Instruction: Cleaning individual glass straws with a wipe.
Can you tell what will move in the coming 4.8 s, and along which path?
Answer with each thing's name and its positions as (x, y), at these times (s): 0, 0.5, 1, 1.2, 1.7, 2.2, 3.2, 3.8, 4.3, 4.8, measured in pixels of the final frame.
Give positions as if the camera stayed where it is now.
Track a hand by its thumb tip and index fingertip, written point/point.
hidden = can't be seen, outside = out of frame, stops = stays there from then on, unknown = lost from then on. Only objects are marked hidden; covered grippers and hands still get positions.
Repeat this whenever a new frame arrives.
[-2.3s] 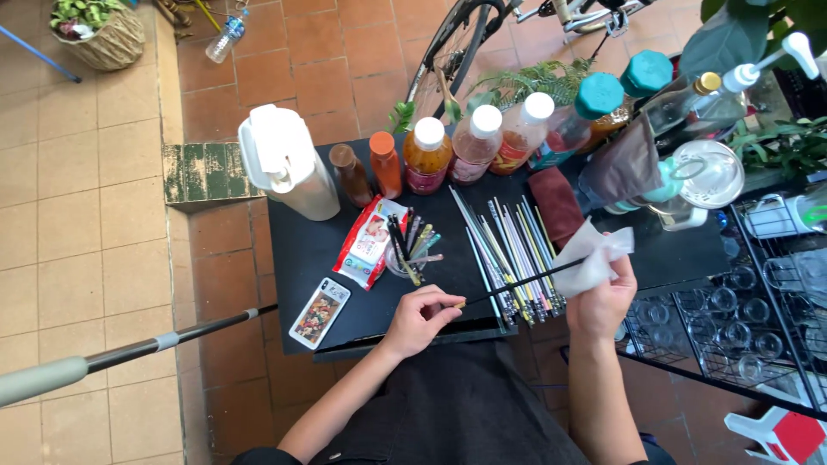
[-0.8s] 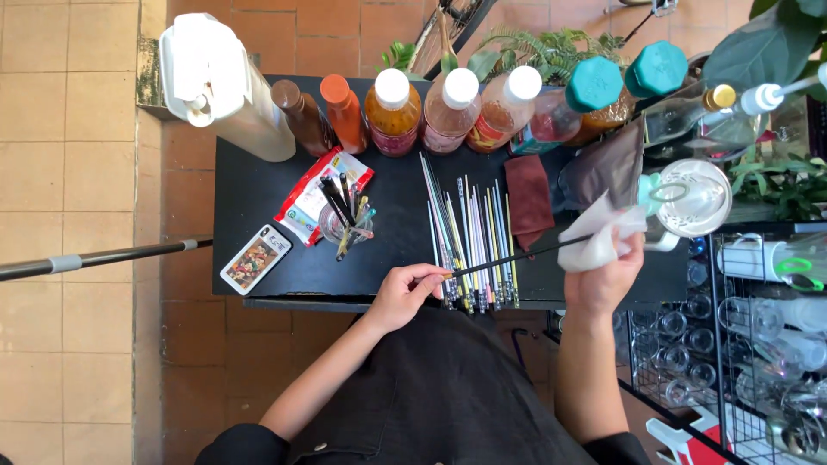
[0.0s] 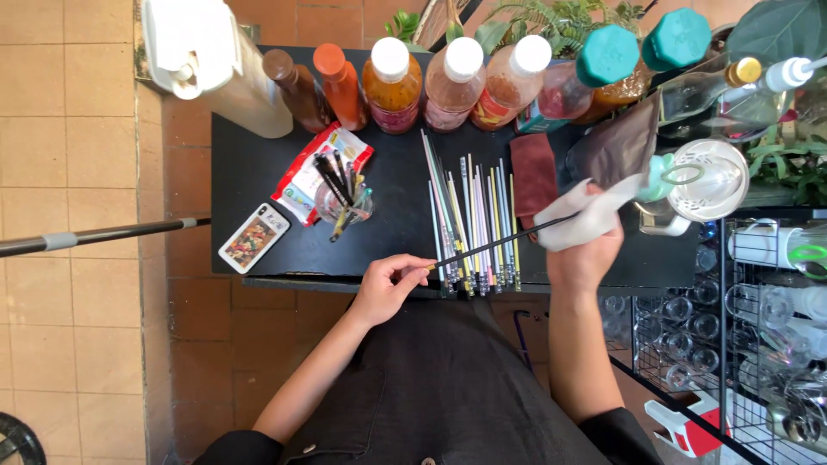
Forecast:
black straw with gold tip: (507, 239) (465, 224) (436, 247) (445, 232) (434, 249) (455, 239) (532, 247) (547, 217) (505, 223) (467, 212)
white wipe: (584, 213) (483, 218) (505, 230) (419, 249) (519, 231) (462, 242) (611, 230) (513, 241) (587, 204) (481, 211)
left hand: (422, 273)/(432, 263) (389, 266)/(389, 259) (361, 274)/(364, 266) (343, 267)/(353, 262) (343, 271)/(355, 274) (374, 274)/(375, 272) (446, 274)/(447, 269) (486, 256)/(486, 251) (431, 248)/(426, 243) (386, 248)/(393, 238)
right hand: (596, 197)/(591, 190) (484, 214)/(485, 208) (513, 218)/(515, 210) (432, 237)/(429, 232) (537, 217)/(536, 209) (467, 234)/(467, 233) (629, 217)/(619, 205) (509, 239)/(503, 232) (603, 194)/(599, 185) (485, 206)/(484, 195)

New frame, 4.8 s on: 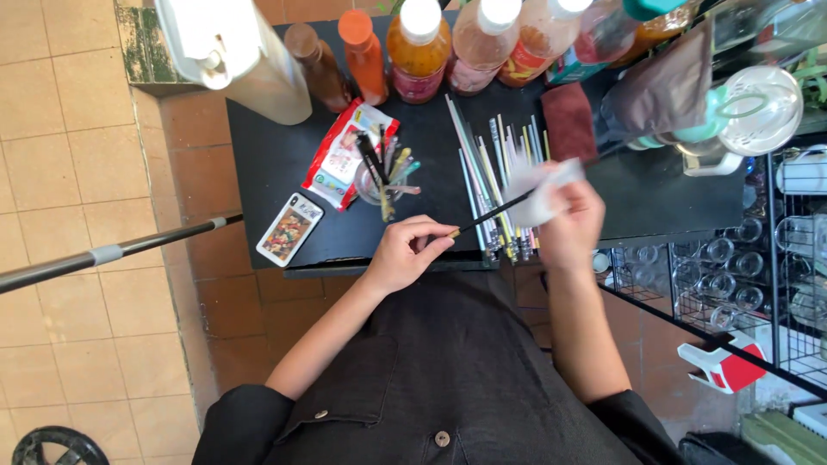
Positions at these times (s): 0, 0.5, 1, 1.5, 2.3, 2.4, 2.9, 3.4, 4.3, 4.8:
black straw with gold tip: (530, 194) (504, 216) (514, 221) (542, 192) (595, 191) (617, 178) (610, 195) (544, 203) (502, 219) (494, 174)
white wipe: (543, 191) (517, 213) (593, 188) (512, 214) (617, 186) (609, 188) (698, 160) (615, 171) (578, 195) (459, 224)
left hand: (448, 241)/(454, 231) (431, 256)/(434, 242) (426, 260)/(439, 259) (445, 249)/(453, 242) (512, 233)/(516, 225) (520, 235)/(524, 225) (514, 235)/(520, 229) (467, 246)/(467, 239) (419, 263)/(420, 254) (427, 261)/(428, 253)
right hand: (547, 185)/(545, 173) (519, 202)/(517, 200) (599, 178)/(596, 169) (524, 203)/(519, 203) (636, 175)/(616, 155) (627, 173)/(613, 157) (722, 148)/(712, 130) (623, 156)/(619, 149) (585, 179)/(579, 171) (465, 211)/(454, 206)

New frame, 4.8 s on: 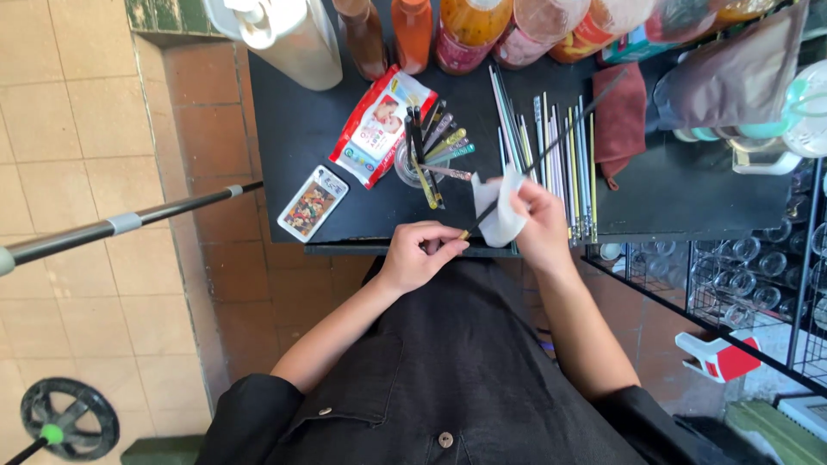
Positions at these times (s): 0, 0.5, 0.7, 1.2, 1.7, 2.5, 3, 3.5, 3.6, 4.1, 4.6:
black straw with gold tip: (543, 155) (557, 208) (589, 189) (653, 191) (618, 180) (570, 187) (548, 209) (555, 197) (544, 212) (583, 210) (615, 186)
white wipe: (499, 207) (684, 177) (607, 188) (751, 167) (587, 207) (525, 212) (665, 191) (569, 196) (633, 193) (595, 213) (723, 153)
left hand: (461, 243)/(463, 235) (475, 240)/(478, 234) (490, 227)/(494, 225) (552, 233)/(549, 224) (547, 232)/(552, 221) (463, 242)/(470, 232) (430, 234)/(441, 227) (448, 240)/(449, 230) (452, 240)/(452, 230) (494, 235)/(501, 233) (514, 223)/(518, 217)
right hand: (506, 192)/(494, 187) (691, 163)/(681, 152) (618, 171)/(610, 167) (772, 152)/(764, 138) (602, 193)/(592, 183) (548, 203)/(548, 204) (690, 181)/(689, 162) (591, 186)/(574, 183) (639, 185)/(630, 175) (602, 205)/(605, 191) (744, 140)/(738, 119)

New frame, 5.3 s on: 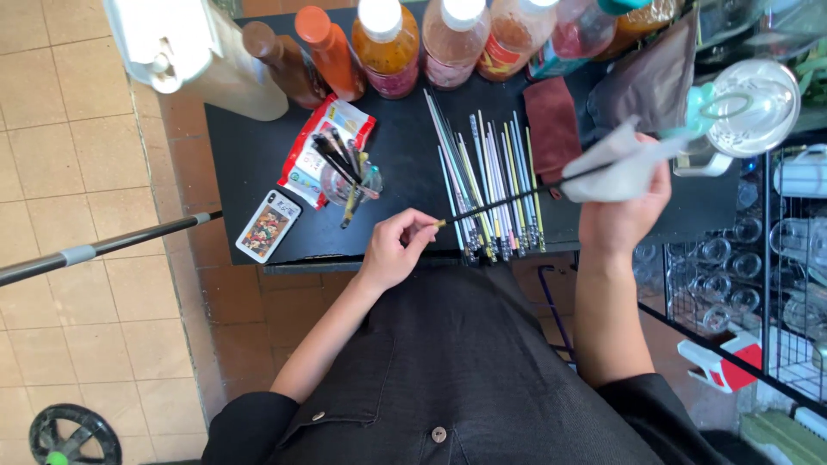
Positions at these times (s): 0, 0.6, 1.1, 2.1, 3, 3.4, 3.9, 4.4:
black straw with gold tip: (527, 194) (491, 189) (444, 228) (482, 223) (491, 196) (523, 204) (489, 217) (474, 215)
white wipe: (615, 165) (433, 226) (539, 221) (462, 237) (462, 221) (621, 175) (504, 222) (427, 238)
left hand: (434, 228)/(435, 226) (395, 245)/(395, 241) (358, 244)/(373, 239) (406, 252)/(416, 247) (440, 242)/(445, 236) (428, 241)/(429, 234) (380, 241)/(391, 238) (344, 257)/(353, 252)
right hand: (621, 151)/(623, 142) (439, 223)/(441, 232) (550, 211)/(543, 198) (470, 232)/(471, 234) (481, 218)/(478, 215) (638, 159)/(643, 147) (506, 213)/(508, 207) (429, 235)/(431, 228)

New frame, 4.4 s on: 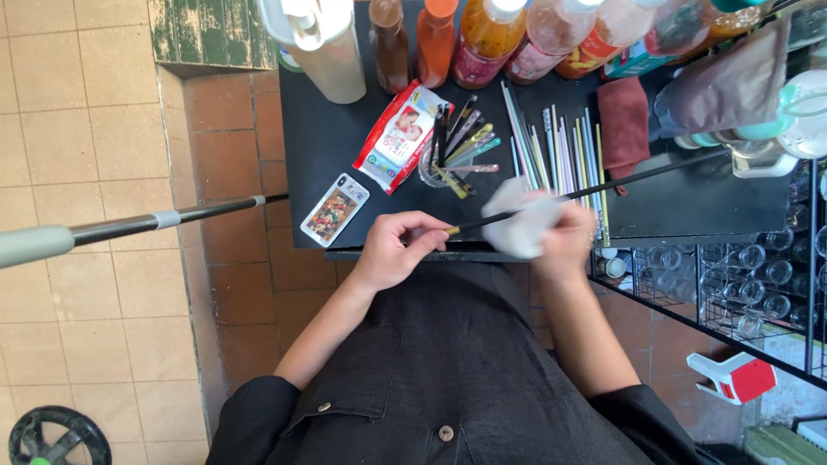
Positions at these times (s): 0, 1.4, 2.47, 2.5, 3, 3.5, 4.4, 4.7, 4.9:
white wipe: (521, 218) (689, 203) (615, 205) (609, 205) (574, 186) (614, 164) (644, 187) (604, 200) (583, 191)
light blue straw: (516, 160) (516, 160) (504, 175) (507, 173) (585, 177) (564, 187) (558, 207) (571, 200) (577, 184)
left hand: (442, 235)/(449, 231) (530, 248)/(519, 253) (502, 225)/(492, 233) (502, 222)/(492, 230) (540, 230)/(538, 229) (504, 229)/(511, 227) (481, 237)/(484, 225) (479, 225)/(490, 224) (493, 227)/(495, 214)
right hand: (523, 216)/(525, 209) (717, 199)/(697, 180) (626, 193)/(608, 186) (617, 194)/(601, 187) (577, 174)/(565, 163) (629, 155)/(615, 146) (655, 178)/(652, 165) (610, 185)/(608, 181) (582, 183)/(580, 171)

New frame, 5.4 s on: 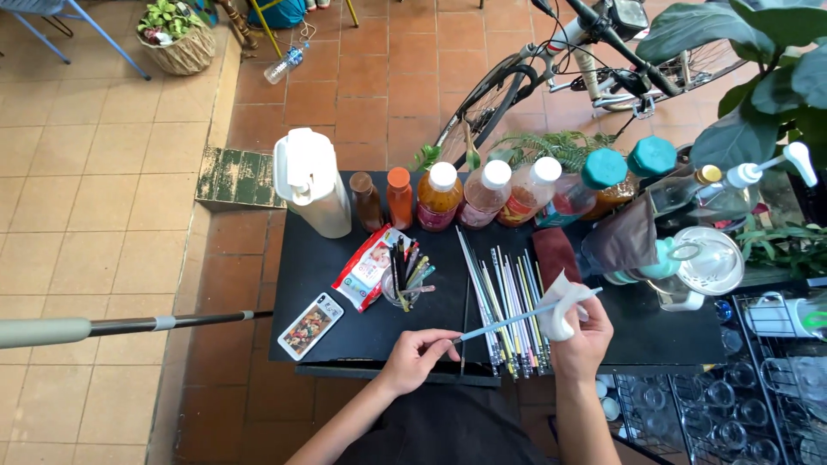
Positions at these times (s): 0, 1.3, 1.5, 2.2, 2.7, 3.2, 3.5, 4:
white wipe: (562, 306) (511, 300) (492, 314) (454, 341) (490, 324) (521, 335) (572, 334) (526, 322)
light blue straw: (525, 316) (499, 298) (496, 299) (465, 322) (430, 335) (489, 336) (489, 339) (530, 312)
left hand: (449, 343)/(461, 336) (432, 341)/(439, 333) (418, 334)/(430, 332) (374, 350)/(385, 346) (370, 358)/(369, 349) (401, 356)/(411, 348) (416, 351)/(423, 347) (458, 342)/(455, 334)
right hand: (568, 301)/(570, 287) (519, 290)/(519, 279) (483, 311)/(480, 296) (452, 329)/(452, 323) (491, 313)/(490, 305) (513, 326)/(518, 317) (585, 322)/(575, 312) (536, 316)/(527, 308)

